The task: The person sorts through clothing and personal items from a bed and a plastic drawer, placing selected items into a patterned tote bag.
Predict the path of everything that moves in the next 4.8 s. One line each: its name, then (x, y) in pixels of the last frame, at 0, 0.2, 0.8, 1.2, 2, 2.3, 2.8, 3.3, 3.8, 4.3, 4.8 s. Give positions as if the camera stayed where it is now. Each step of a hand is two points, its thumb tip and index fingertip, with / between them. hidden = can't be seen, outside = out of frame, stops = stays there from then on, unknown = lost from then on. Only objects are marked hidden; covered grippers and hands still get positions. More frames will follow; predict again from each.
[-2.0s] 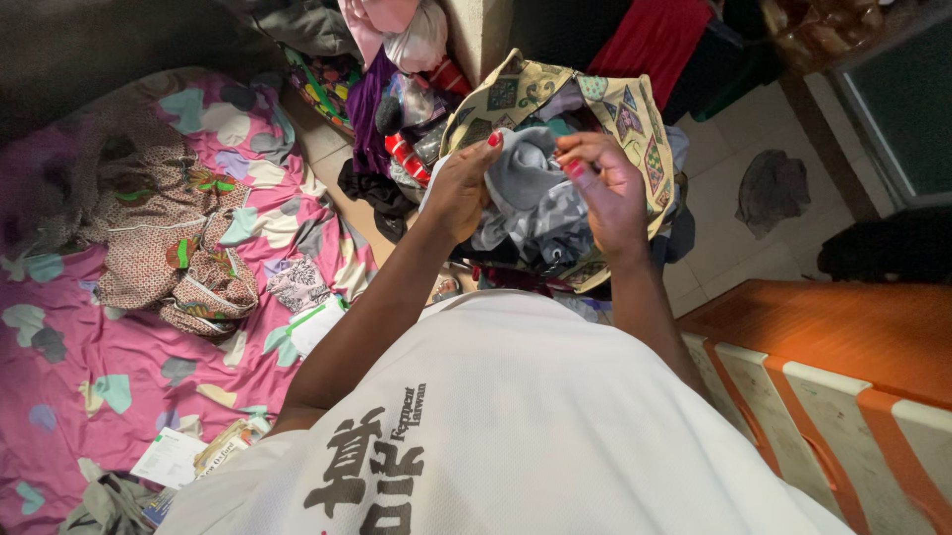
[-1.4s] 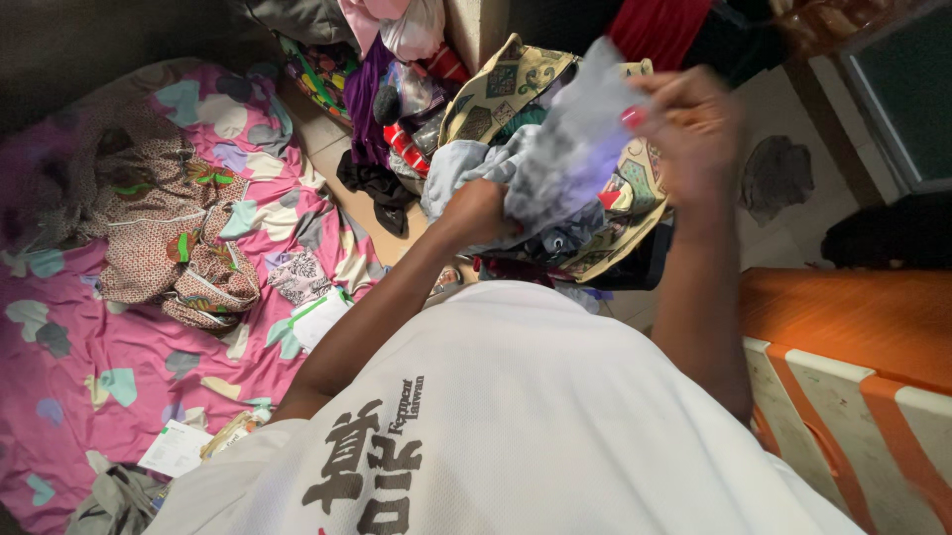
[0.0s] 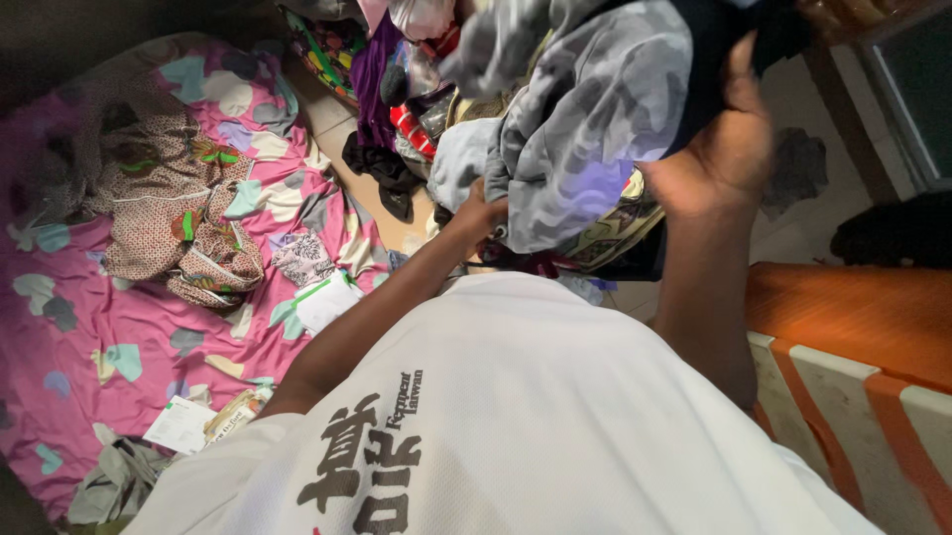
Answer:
gray camouflage sweatpants: (580, 126) (600, 131) (503, 180) (491, 178) (544, 184) (548, 168) (528, 182) (518, 182) (531, 182) (528, 183) (514, 163)
left hand: (509, 204)/(496, 178) (475, 177)/(479, 170) (456, 148)/(489, 133) (422, 103)/(467, 76) (472, 119)/(457, 91) (552, 189)/(516, 165) (488, 128)/(503, 126) (485, 124)/(490, 131) (507, 123)/(480, 113) (495, 145)/(484, 160) (526, 185)/(515, 199)
right hand: (744, 45)/(705, 35) (789, 39)/(729, 25) (572, 182)/(585, 141) (660, 136)/(650, 151) (659, 129)/(643, 107) (640, 129)/(626, 113) (609, 136)/(607, 133) (570, 178)/(578, 174) (608, 140)/(599, 130) (597, 153)/(592, 142) (561, 170)/(568, 148)

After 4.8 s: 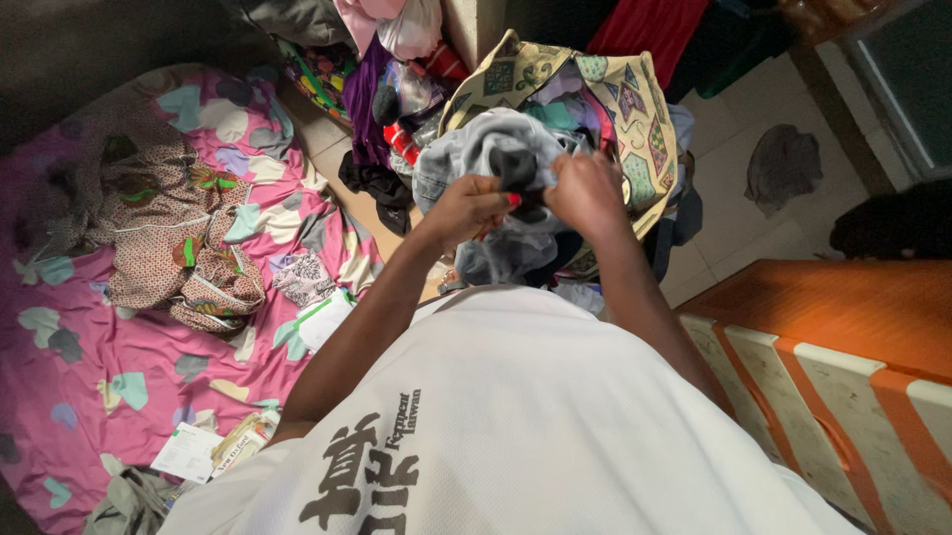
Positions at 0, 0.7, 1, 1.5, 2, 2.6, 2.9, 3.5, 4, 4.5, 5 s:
gray camouflage sweatpants: (503, 178) (510, 198) (505, 194) (510, 187) (512, 201) (614, 165) (547, 198) (538, 217) (550, 202) (540, 210) (538, 226)
left hand: (515, 199)/(504, 214) (464, 183)/(463, 171) (479, 183)/(482, 163) (509, 219)/(522, 192) (481, 196)/(479, 124) (468, 199)/(464, 187) (473, 218)/(452, 212) (515, 172)/(515, 155) (512, 181)/(505, 162) (524, 213)/(519, 183) (501, 189)/(498, 162)
right hand: (550, 182)/(556, 161) (560, 181)/(567, 171) (539, 187)/(521, 183) (503, 197)/(503, 194) (546, 163)/(524, 166) (794, 80)/(788, 97) (654, 126)/(659, 151) (529, 183)/(560, 174) (609, 170)/(604, 159) (535, 223)/(524, 211) (551, 195)/(557, 198)

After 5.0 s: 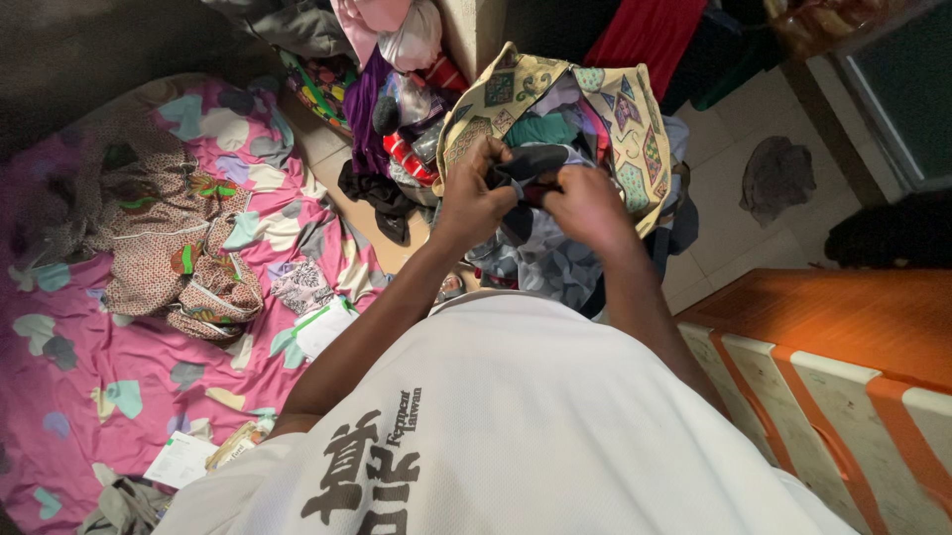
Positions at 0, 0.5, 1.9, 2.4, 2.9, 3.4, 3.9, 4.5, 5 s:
gray camouflage sweatpants: (543, 230) (548, 210) (574, 204) (548, 229) (541, 206) (538, 220) (532, 224) (556, 234) (534, 201)
left hand: (507, 194)/(504, 168) (530, 227)/(534, 200) (458, 221)/(465, 202) (539, 189)/(528, 172) (462, 154)/(456, 159) (503, 175)/(486, 175) (501, 197)/(495, 150) (538, 174)/(542, 167) (595, 227)/(580, 215)
right hand: (555, 201)/(561, 203) (533, 246)/(521, 233) (839, 114)/(855, 67) (589, 187)/(577, 143) (696, 172)/(701, 137) (551, 171)/(579, 172) (552, 156)/(568, 169) (539, 193)/(533, 190) (533, 188)/(528, 179)

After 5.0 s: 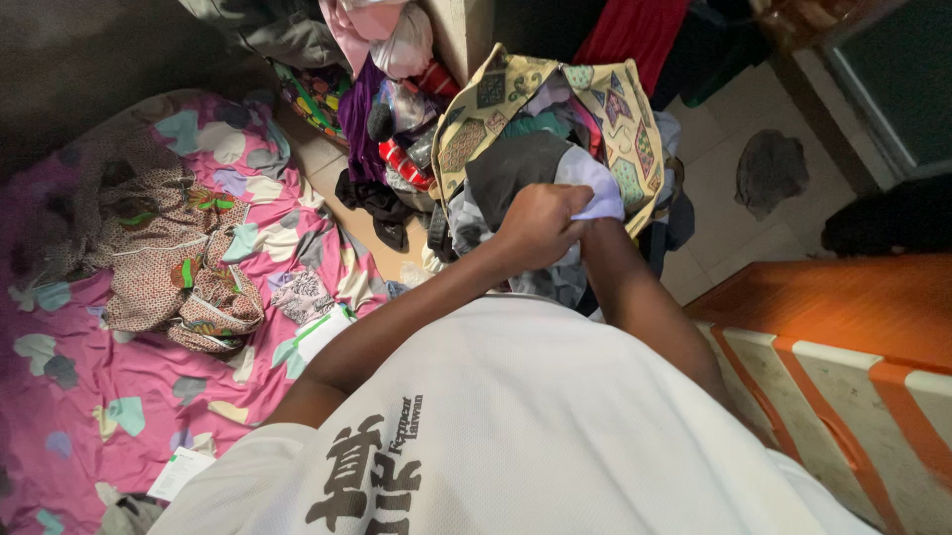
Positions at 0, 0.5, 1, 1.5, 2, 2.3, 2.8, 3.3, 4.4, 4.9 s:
gray camouflage sweatpants: (528, 201) (551, 210) (559, 199) (533, 233) (523, 226) (522, 227) (518, 224) (523, 223) (530, 218) (523, 223)
left hand: (590, 223)/(574, 212) (481, 187)/(482, 110) (450, 203)/(443, 195) (522, 167)/(512, 150) (490, 175)/(488, 165) (477, 172)/(486, 157) (491, 157)/(501, 160) (465, 152)/(482, 157) (479, 186)/(475, 157) (486, 185)/(494, 159)
right hand: (527, 187)/(522, 178) (527, 199)/(518, 187) (746, 124)/(726, 101) (536, 188)/(538, 99) (516, 185)/(534, 167) (530, 177)/(524, 168) (546, 162)/(536, 150) (541, 160)/(545, 140) (636, 131)/(649, 88) (513, 193)/(530, 169)

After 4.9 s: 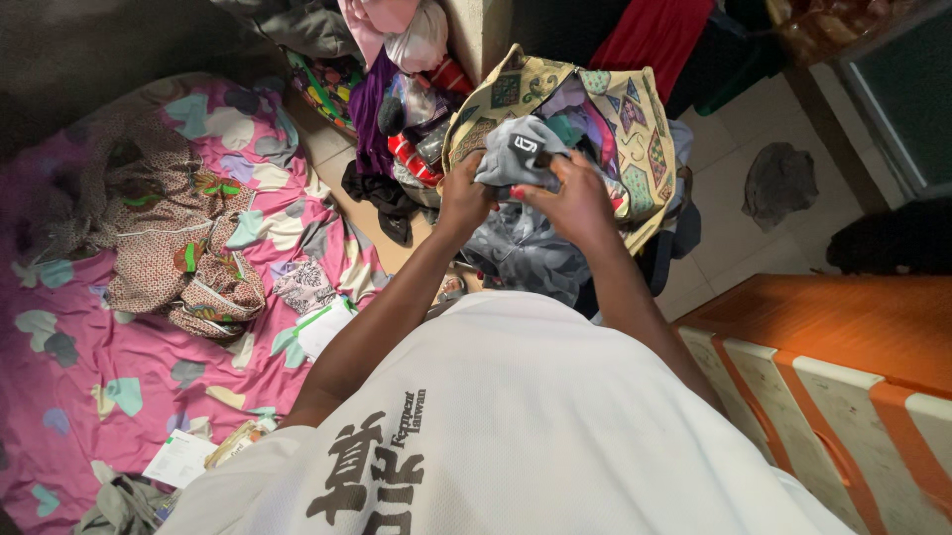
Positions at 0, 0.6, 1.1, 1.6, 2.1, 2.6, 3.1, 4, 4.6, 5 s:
gray camouflage sweatpants: (528, 223) (567, 188) (589, 223) (540, 149) (502, 192) (517, 194) (517, 201) (512, 229) (532, 228) (534, 204)
left hand: (493, 183)/(503, 157) (513, 207)/(495, 182) (489, 152)/(499, 149) (565, 277)/(551, 252) (461, 195)/(441, 183) (462, 184)/(467, 180) (506, 185)/(497, 134) (500, 216)/(482, 197) (473, 193)/(459, 153) (494, 113)/(504, 95)
right hand: (521, 192)/(538, 169) (695, 130)/(673, 110) (837, 206)/(771, 205) (612, 130)/(577, 125) (524, 241)/(553, 242) (551, 182)/(568, 178) (570, 149)/(566, 154) (567, 204)/(547, 192) (634, 241)/(617, 238) (626, 203)/(599, 179)

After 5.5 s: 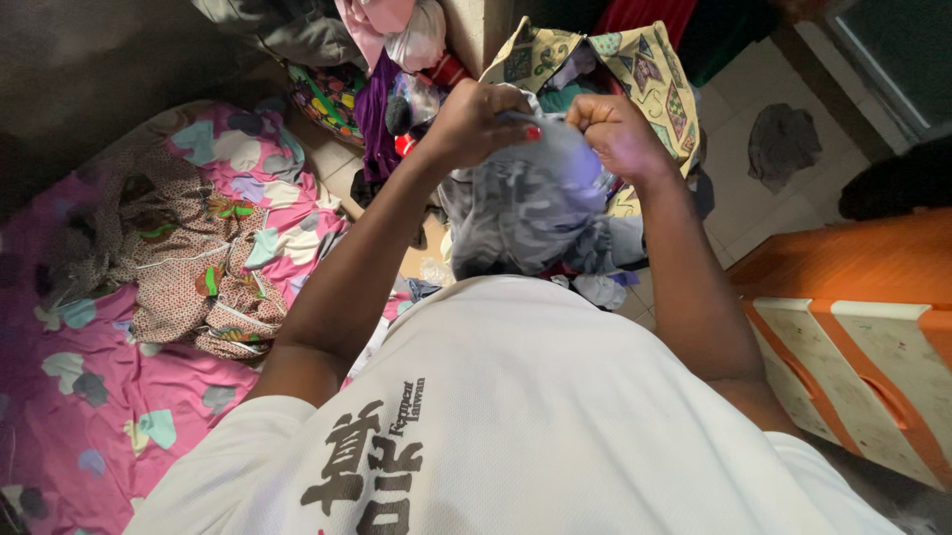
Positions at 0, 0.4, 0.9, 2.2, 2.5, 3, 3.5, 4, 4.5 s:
gray camouflage sweatpants: (528, 201) (515, 196) (528, 215) (522, 210) (519, 219) (540, 256) (517, 380) (624, 348) (587, 294)
left hand: (529, 142)/(522, 122) (517, 129)/(509, 121) (523, 180)/(513, 175) (484, 119)/(472, 124) (472, 124)/(460, 129) (462, 261)/(462, 224) (429, 374)/(425, 366) (483, 257)/(488, 234) (444, 175)/(430, 164)
right hand: (586, 141)/(573, 147) (544, 176)/(552, 159) (536, 183)/(537, 158) (599, 215)/(578, 197) (570, 258)/(574, 239) (611, 261)/(622, 249) (589, 392)/(580, 367) (819, 318)/(817, 312) (723, 259)/(738, 245)

